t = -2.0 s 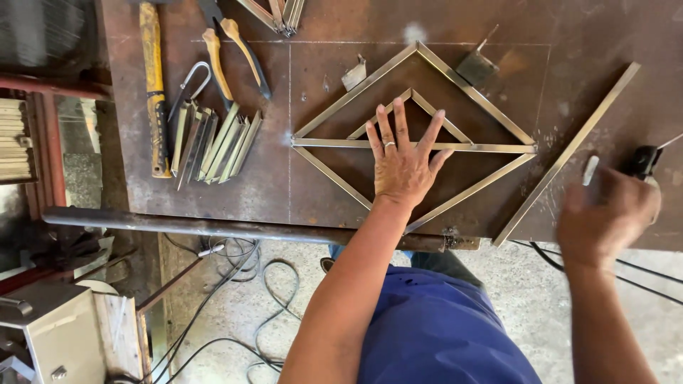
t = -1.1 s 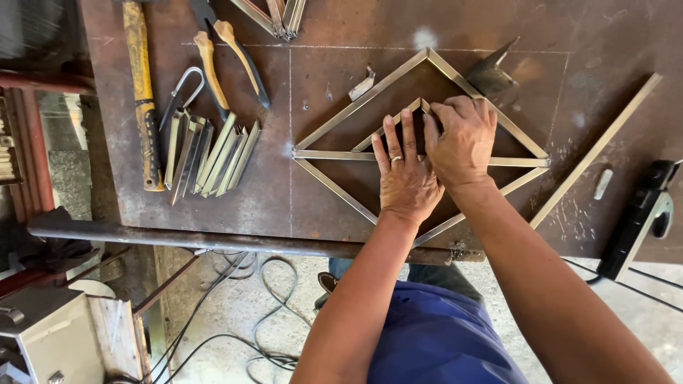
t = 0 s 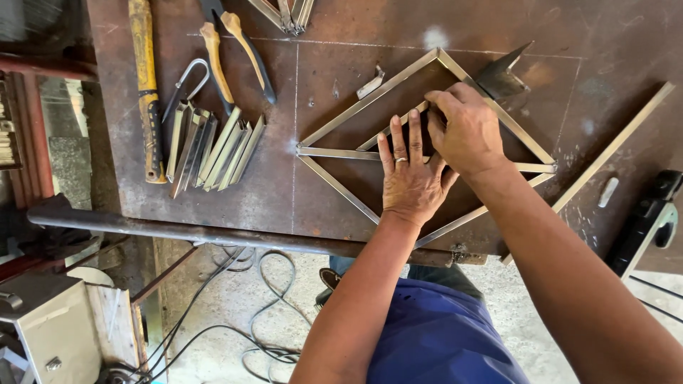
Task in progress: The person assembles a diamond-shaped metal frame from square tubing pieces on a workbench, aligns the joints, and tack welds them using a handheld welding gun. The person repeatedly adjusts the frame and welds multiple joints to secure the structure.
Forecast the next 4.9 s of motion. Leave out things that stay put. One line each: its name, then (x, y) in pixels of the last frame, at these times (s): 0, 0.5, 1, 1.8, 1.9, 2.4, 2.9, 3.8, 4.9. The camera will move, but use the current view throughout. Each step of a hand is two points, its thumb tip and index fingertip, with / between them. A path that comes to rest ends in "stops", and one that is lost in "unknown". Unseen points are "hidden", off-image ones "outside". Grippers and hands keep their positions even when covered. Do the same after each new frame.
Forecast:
black welding electrode holder: (647, 225) (647, 225) (647, 225) (647, 225) (647, 225) (647, 225) (647, 225) (659, 225) (472, 232)
right hand: (431, 114)/(429, 96) (432, 118)/(432, 85) (569, 205)/(620, 217) (457, 136)/(478, 112) (443, 127)/(461, 108) (440, 117)/(450, 114) (441, 117)/(450, 115) (634, 243)/(668, 243) (506, 263)/(486, 213)

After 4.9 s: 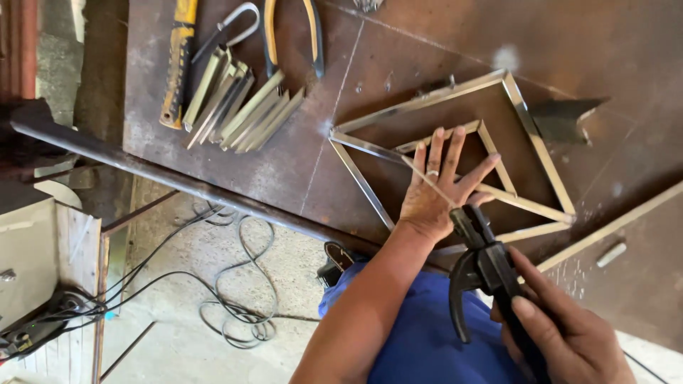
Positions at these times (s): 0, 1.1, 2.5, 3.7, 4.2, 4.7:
black welding electrode holder: (493, 272) (478, 251) (474, 248) (473, 249) (471, 246) (477, 245)
right hand: (522, 313)/(512, 257) (502, 286)/(492, 237) (499, 282)/(489, 233) (496, 282)/(485, 233) (494, 280)/(483, 231) (502, 282)/(492, 231)

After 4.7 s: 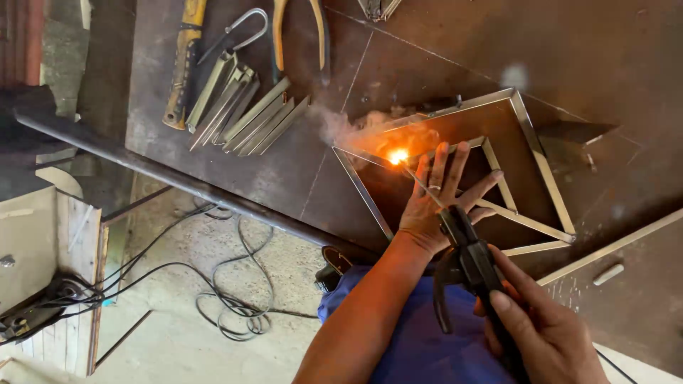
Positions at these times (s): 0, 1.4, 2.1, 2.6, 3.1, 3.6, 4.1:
black welding electrode holder: (476, 269) (474, 267) (469, 266) (469, 264) (478, 266) (530, 271) (523, 260)
right hand: (499, 309)/(491, 255) (498, 305)/(490, 254) (488, 300)/(481, 254) (491, 300)/(482, 250) (502, 305)/(495, 254) (541, 311)/(555, 259) (532, 297)/(546, 250)

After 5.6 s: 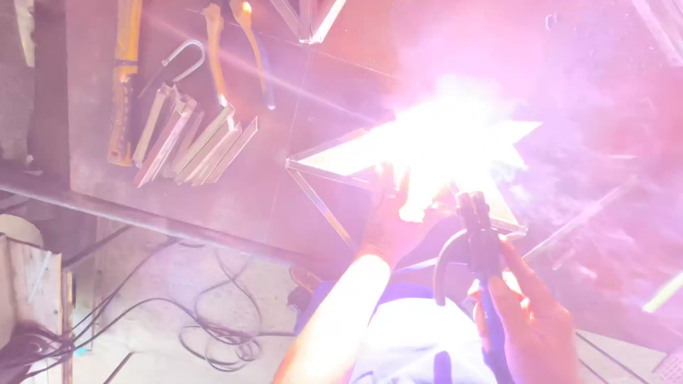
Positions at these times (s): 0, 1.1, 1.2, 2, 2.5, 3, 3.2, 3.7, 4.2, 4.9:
black welding electrode holder: (482, 256) (527, 331) (532, 339) outside (625, 318) (621, 312) stops
diamond-shaped metal frame: (406, 197) (406, 197) (406, 197) (406, 197) (403, 195) (412, 190) (414, 182) (416, 188) (399, 246) (432, 276)
short mitered metal tube: (451, 175) (451, 175) (451, 175) (451, 175) (451, 175) (449, 180) (453, 168) (455, 168) (445, 212) (471, 242)
left hand: (451, 211)/(447, 173) (451, 196)/(448, 158) (452, 197)/(448, 159) (441, 215)/(439, 175) (355, 253)/(337, 268) (351, 234)/(332, 252) (351, 228)/(339, 238) (351, 229)/(354, 226) (378, 307)/(396, 300) (363, 282)/(370, 279)
right hand: (498, 293)/(504, 245) (535, 375)/(550, 312) (539, 379)/(549, 318) outside (598, 334)/(637, 319) (543, 310)/(557, 306) (417, 274)/(411, 264) (400, 271)/(405, 267) (473, 338)/(478, 335) outside

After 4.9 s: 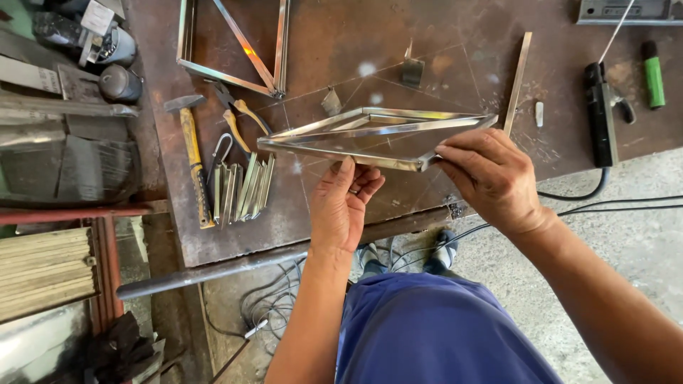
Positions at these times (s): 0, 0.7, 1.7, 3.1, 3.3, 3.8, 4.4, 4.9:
diamond-shaped metal frame: (378, 132) (376, 131) (366, 153) (383, 149) (383, 150) (388, 146) (392, 152) (392, 152)
short mitered metal tube: (400, 115) (400, 114) (389, 132) (401, 123) (399, 124) (402, 119) (406, 124) (406, 124)
left hand: (347, 163)/(353, 163) (342, 161)/(349, 161) (330, 199)/(338, 197) (350, 198)/(358, 213) (352, 198)/(360, 213) (352, 196)/(363, 214) (228, 205)/(222, 205) (243, 200)/(237, 200)
right hand: (440, 153)/(438, 154) (434, 150)/(432, 147) (416, 206)/(413, 190) (449, 179)/(464, 177) (431, 177)/(445, 182) (443, 176)/(451, 177) (458, 193)/(463, 198) (420, 211)/(428, 210)

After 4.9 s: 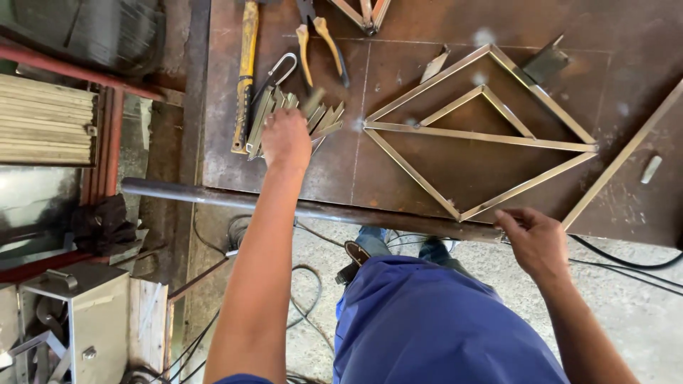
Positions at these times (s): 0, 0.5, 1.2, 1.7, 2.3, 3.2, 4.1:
short mitered metal tube: hidden hidden (521, 256) (543, 248) (546, 212) (507, 162) (510, 158)
short mitered metal tube: hidden hidden hidden (512, 263) (451, 198) (448, 154) (452, 153)
left hand: (301, 125)/(294, 123) (347, 147)/(343, 144) (528, 267)/(530, 258) (511, 259)/(523, 247) (461, 200)/(447, 195) (446, 153)/(446, 162) (453, 152)/(452, 160)
right hand: (500, 215)/(504, 216) (502, 205)/(504, 205) (522, 238)/(513, 248) (544, 246)/(536, 245) (545, 211)/(542, 212) (513, 156)/(520, 167) (519, 154)/(518, 164)

